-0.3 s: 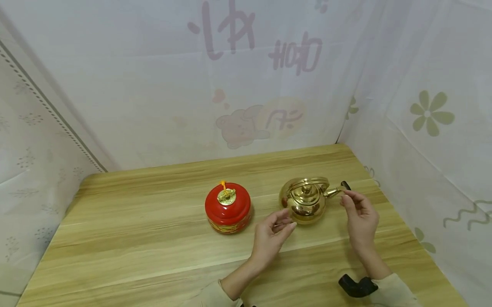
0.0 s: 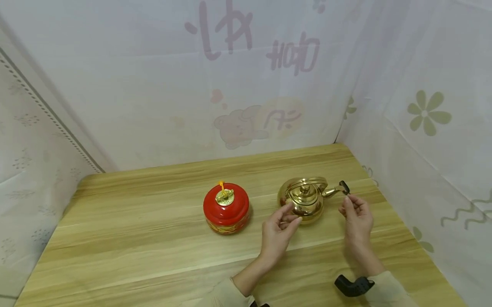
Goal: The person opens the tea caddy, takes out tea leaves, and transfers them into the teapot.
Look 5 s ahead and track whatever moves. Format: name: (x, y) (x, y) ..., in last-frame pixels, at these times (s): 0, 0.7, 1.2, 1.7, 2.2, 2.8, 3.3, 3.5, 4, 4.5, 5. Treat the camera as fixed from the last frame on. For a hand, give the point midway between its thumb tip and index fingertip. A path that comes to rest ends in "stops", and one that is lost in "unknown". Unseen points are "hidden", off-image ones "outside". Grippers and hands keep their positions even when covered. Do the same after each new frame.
gold teapot lid: (304, 194) (304, 194) (306, 194) (307, 193) (307, 193) (308, 195) (310, 195) (309, 196) (310, 198) (309, 212) (293, 242)
left hand: (292, 212) (301, 199) (304, 194) (305, 192) (303, 190) (303, 189) (304, 189) (304, 189) (305, 190) (303, 208) (290, 237)
right hand: (342, 197) (326, 193) stops

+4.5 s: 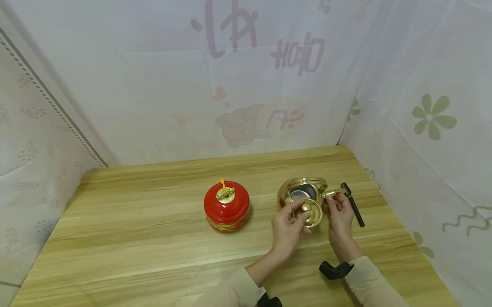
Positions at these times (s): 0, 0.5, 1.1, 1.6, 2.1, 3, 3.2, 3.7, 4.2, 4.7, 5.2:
gold teapot lid: (308, 212) (292, 241) (285, 255) stops
left hand: (303, 208) (289, 237) (283, 253) (282, 255) (282, 256) (246, 234) (234, 226) (215, 206) (213, 197) (216, 195) (218, 195)
right hand: (325, 195) (325, 195) (325, 194) (325, 194) (325, 194) (344, 192) (346, 187) (296, 191) (250, 207) (239, 208) (237, 206)

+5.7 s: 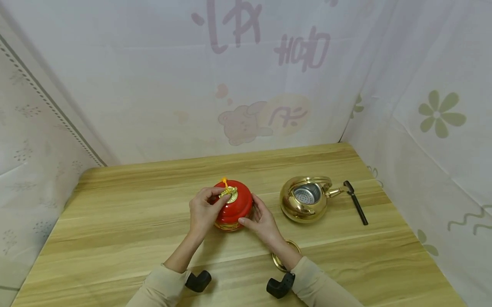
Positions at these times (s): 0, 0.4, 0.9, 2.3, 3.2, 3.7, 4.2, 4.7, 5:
red tea caddy lid with tassel: (231, 199) (230, 199) (229, 197) (182, 240) (181, 245) stops
left hand: (221, 195) (220, 195) (219, 192) (169, 239) (169, 245) (167, 246) (178, 226) (197, 212) (204, 209)

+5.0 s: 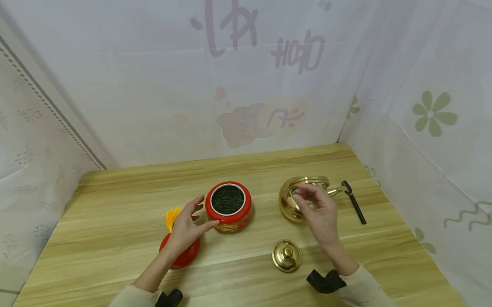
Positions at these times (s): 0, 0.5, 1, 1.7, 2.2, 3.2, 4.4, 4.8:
dark wooden tea scoop: (354, 202) (354, 202) (354, 202) (354, 202) (355, 202) (364, 164) (251, 197) (250, 197)
right hand: (292, 194) (360, 194) (358, 214) (357, 218) (359, 217) (367, 181) (259, 197) (252, 195)

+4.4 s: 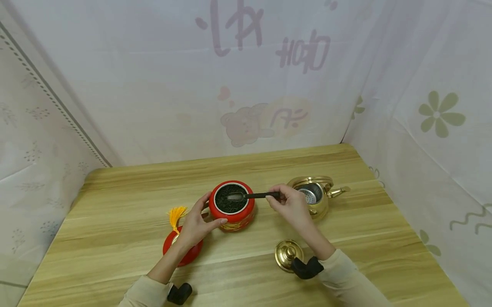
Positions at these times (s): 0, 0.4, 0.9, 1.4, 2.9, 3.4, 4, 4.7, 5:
dark wooden tea scoop: (254, 196) (254, 196) (252, 196) (251, 196) (250, 199) (251, 199) (250, 198) (261, 192) (279, 192)
right hand: (262, 197) (255, 195) (251, 194) (248, 196) (245, 199) (248, 199) (253, 198) (273, 194) (293, 195)

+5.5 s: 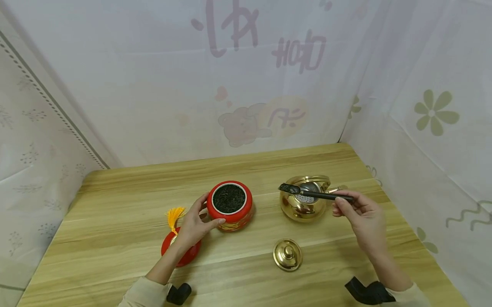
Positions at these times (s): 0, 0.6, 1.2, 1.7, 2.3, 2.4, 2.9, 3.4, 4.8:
dark wooden tea scoop: (317, 194) (341, 197) (337, 192) (336, 191) (314, 195) (299, 196) (253, 197) (248, 199) (247, 200)
right hand: (332, 198) (357, 200) (349, 193) (342, 189) (325, 194) (310, 195) (257, 193) (249, 195) (244, 199)

